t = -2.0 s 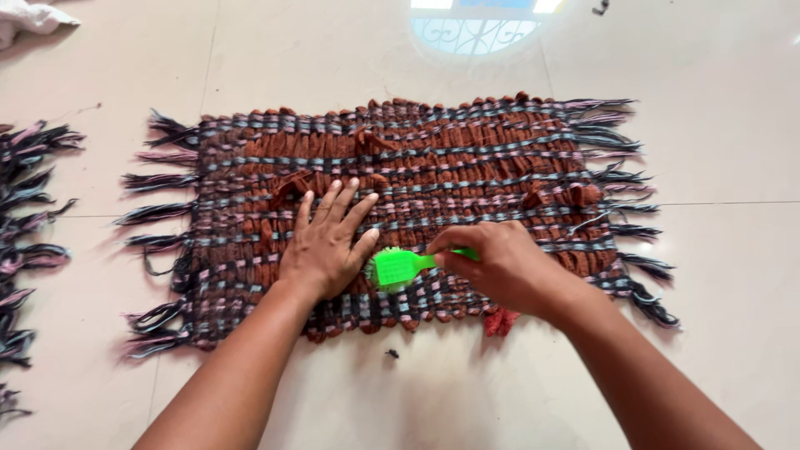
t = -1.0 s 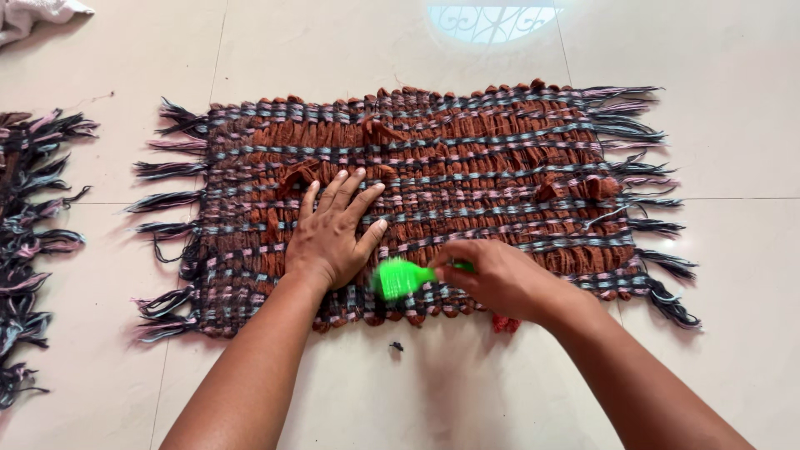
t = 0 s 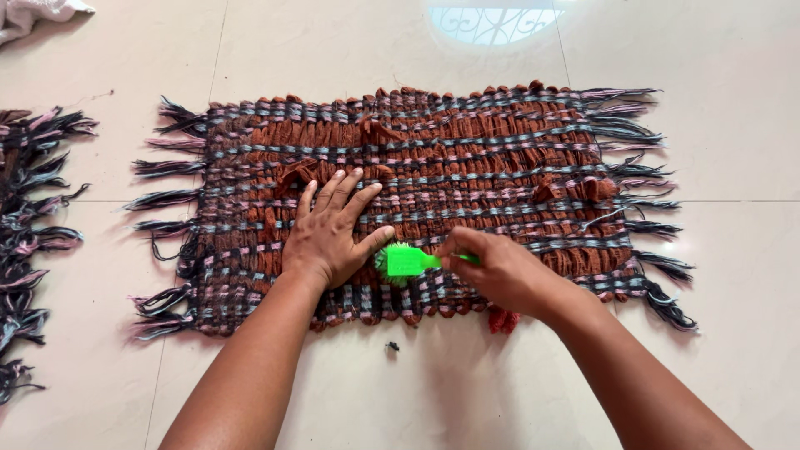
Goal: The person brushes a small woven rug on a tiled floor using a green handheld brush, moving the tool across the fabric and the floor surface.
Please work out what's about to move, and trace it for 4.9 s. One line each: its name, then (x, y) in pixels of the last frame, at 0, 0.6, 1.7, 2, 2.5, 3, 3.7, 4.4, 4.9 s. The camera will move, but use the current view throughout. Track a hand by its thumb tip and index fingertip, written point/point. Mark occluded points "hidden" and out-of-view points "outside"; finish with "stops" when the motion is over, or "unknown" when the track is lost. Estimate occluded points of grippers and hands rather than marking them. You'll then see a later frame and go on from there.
green handheld brush: (426, 260) (429, 263) (439, 252) (449, 301) (454, 289) (456, 292) (447, 243) (453, 272) (470, 289)
left hand: (395, 233)/(376, 185) (396, 239)/(376, 184) (395, 239)/(374, 185) (395, 239)/(374, 185) (394, 238)/(374, 184) (394, 237)/(374, 185) (399, 221)/(369, 185) (414, 243)/(368, 184) (416, 245)/(369, 185)
right hand: (446, 261)/(446, 262) (446, 272)/(442, 267) (459, 265)/(453, 259) (476, 294)/(456, 288) (481, 284)/(464, 285) (479, 283)/(464, 287) (466, 249)/(454, 241) (481, 273)/(465, 269) (491, 277)/(474, 278)

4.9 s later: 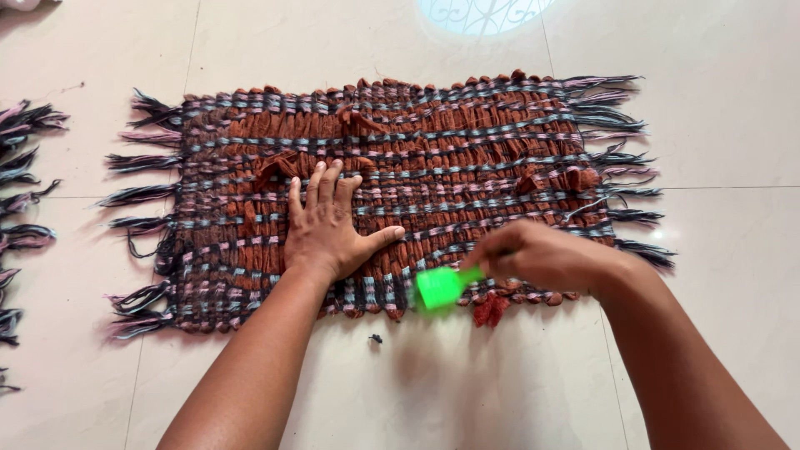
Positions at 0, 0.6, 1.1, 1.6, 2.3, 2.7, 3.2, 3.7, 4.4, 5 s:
green handheld brush: (458, 281) (457, 247) (450, 229) (453, 229) (470, 294) (461, 247) (452, 242) (459, 236) (449, 239) (482, 228)
left hand: (404, 238)/(354, 177) (402, 234)/(355, 174) (399, 231)/(404, 193) (406, 224)/(397, 195) (424, 219)/(403, 172) (423, 220)/(403, 172) (421, 220)/(401, 172) (414, 208)/(402, 173) (402, 200)/(401, 172) (427, 236)/(400, 171)
right hand: (479, 268)/(462, 270) (475, 244)/(465, 245) (477, 220)/(470, 227) (468, 224)/(478, 240) (479, 282)/(476, 280) (486, 253)/(469, 246) (477, 251)/(459, 242) (481, 247)/(462, 236) (468, 250)/(455, 240) (503, 238)/(492, 232)

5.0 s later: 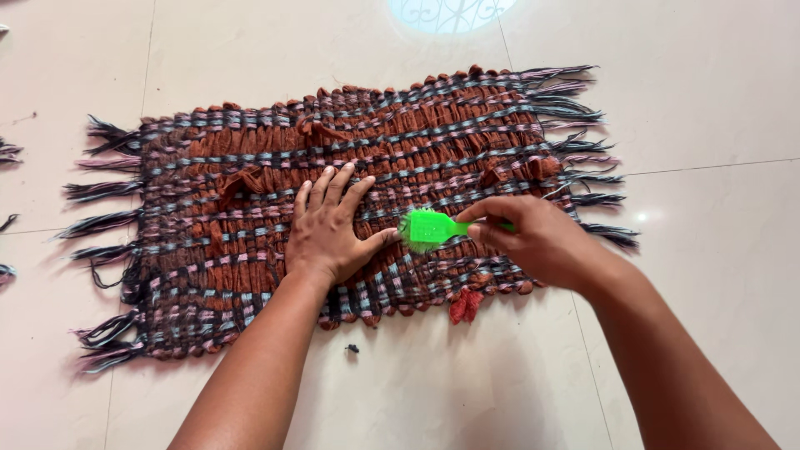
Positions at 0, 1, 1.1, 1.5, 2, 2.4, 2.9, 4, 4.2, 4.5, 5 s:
green handheld brush: (450, 228) (451, 230) (451, 246) (478, 277) (468, 260) (509, 300) (474, 238) (481, 226) (475, 246) (497, 283) (491, 256)
left hand: (399, 240)/(369, 177) (401, 239)/(367, 177) (401, 239)/(367, 178) (402, 239)/(367, 178) (402, 239)/(368, 179) (401, 238)/(368, 178) (407, 218)/(379, 172) (437, 214)/(416, 173) (438, 214)/(416, 173) (438, 214)/(415, 173) (446, 222)/(414, 172)
right hand: (471, 236)/(461, 232) (467, 235)/(453, 230) (469, 249)/(457, 244) (498, 269)/(480, 268) (488, 261)/(474, 255) (523, 279)/(507, 281) (492, 239)/(478, 234) (494, 233)/(488, 225) (490, 252)/(483, 244) (513, 278)/(498, 272) (510, 257)/(497, 251)

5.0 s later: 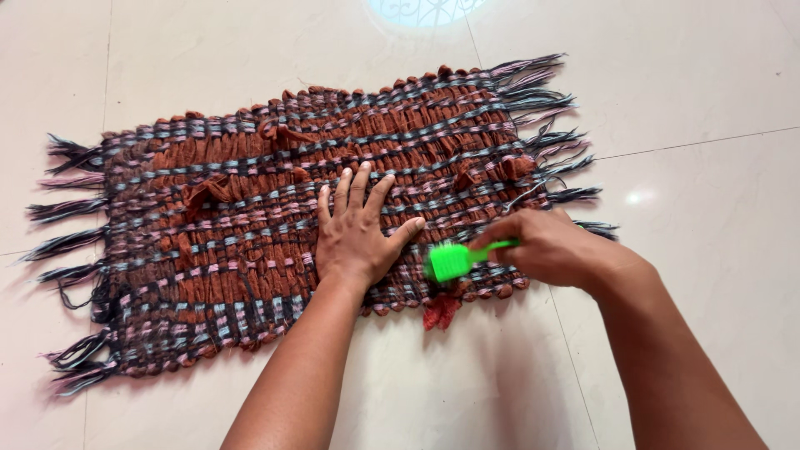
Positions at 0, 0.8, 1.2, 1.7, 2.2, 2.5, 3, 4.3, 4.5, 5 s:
green handheld brush: (469, 257) (486, 270) (478, 231) (471, 224) (454, 204) (438, 207) (468, 228) (490, 261) (500, 240) (502, 268)
right hand: (487, 258)/(475, 252) (504, 262)/(491, 262) (500, 232)/(486, 227) (491, 231)/(482, 234) (470, 216)/(462, 213) (455, 218)/(450, 206) (479, 224)/(484, 222) (496, 250)/(505, 251) (510, 231)/(513, 231) (506, 250)/(509, 252)

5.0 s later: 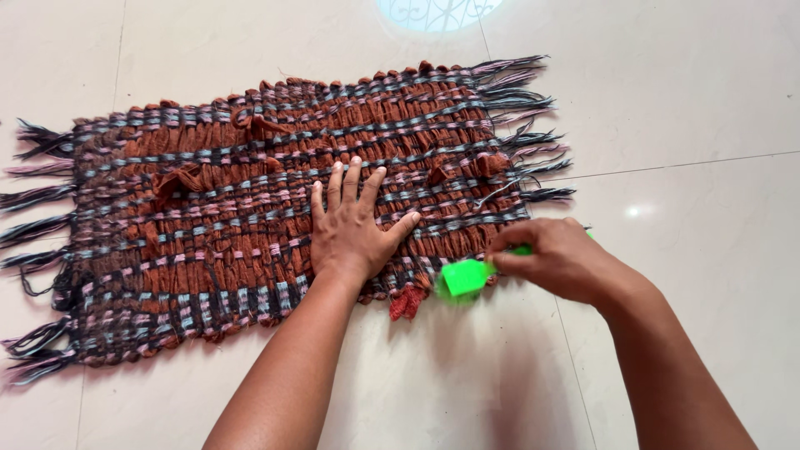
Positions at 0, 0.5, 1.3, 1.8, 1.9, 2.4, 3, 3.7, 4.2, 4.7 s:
green handheld brush: (482, 271) (498, 277) (459, 246) (439, 268) (433, 274) (460, 244) (476, 225) (489, 231) (496, 231) (513, 231)
left hand: (418, 219)/(379, 168) (418, 220)/(379, 169) (417, 219)/(378, 169) (416, 220)/(379, 170) (417, 220)/(379, 170) (417, 219)/(380, 169) (417, 219)/(379, 167) (419, 232)/(442, 200) (433, 252)/(441, 196) (436, 261)/(441, 199)
right hand: (486, 253)/(491, 255) (506, 264)/(506, 265) (470, 253)/(462, 247) (459, 276)/(443, 270) (452, 281)/(437, 275) (477, 250)/(461, 242) (496, 231)/(486, 228) (516, 229)/(500, 226) (513, 234)/(504, 233) (526, 236)/(517, 235)

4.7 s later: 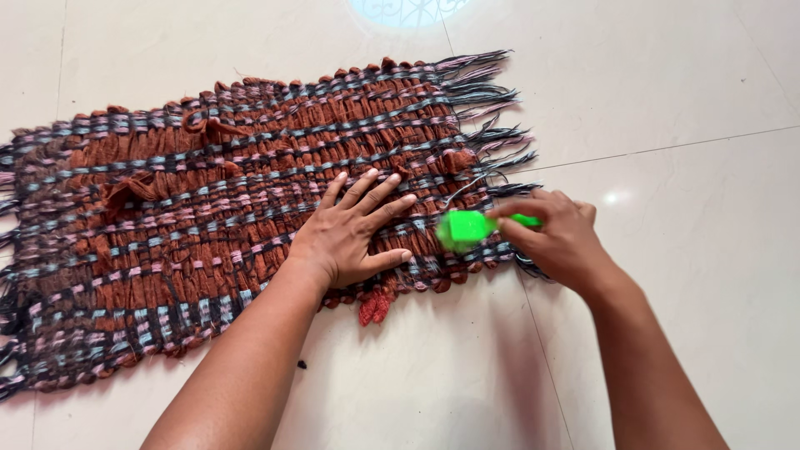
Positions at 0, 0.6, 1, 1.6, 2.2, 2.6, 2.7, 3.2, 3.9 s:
green handheld brush: (486, 224) (497, 221) (488, 266) (504, 249) (520, 250) (533, 224) (539, 222) (564, 197) (550, 218)
left hand: (410, 258)/(413, 195) (411, 258)/(414, 195) (412, 258)/(414, 195) (460, 272)/(448, 187) stops
right hand: (499, 228)/(491, 228) (509, 222)/(500, 223) (498, 255)/(494, 256) (518, 242)/(512, 245) (535, 242)/(533, 242) (540, 230)/(541, 226) (550, 228)/(552, 224) (575, 205)/(577, 201) (558, 223)/(569, 221)

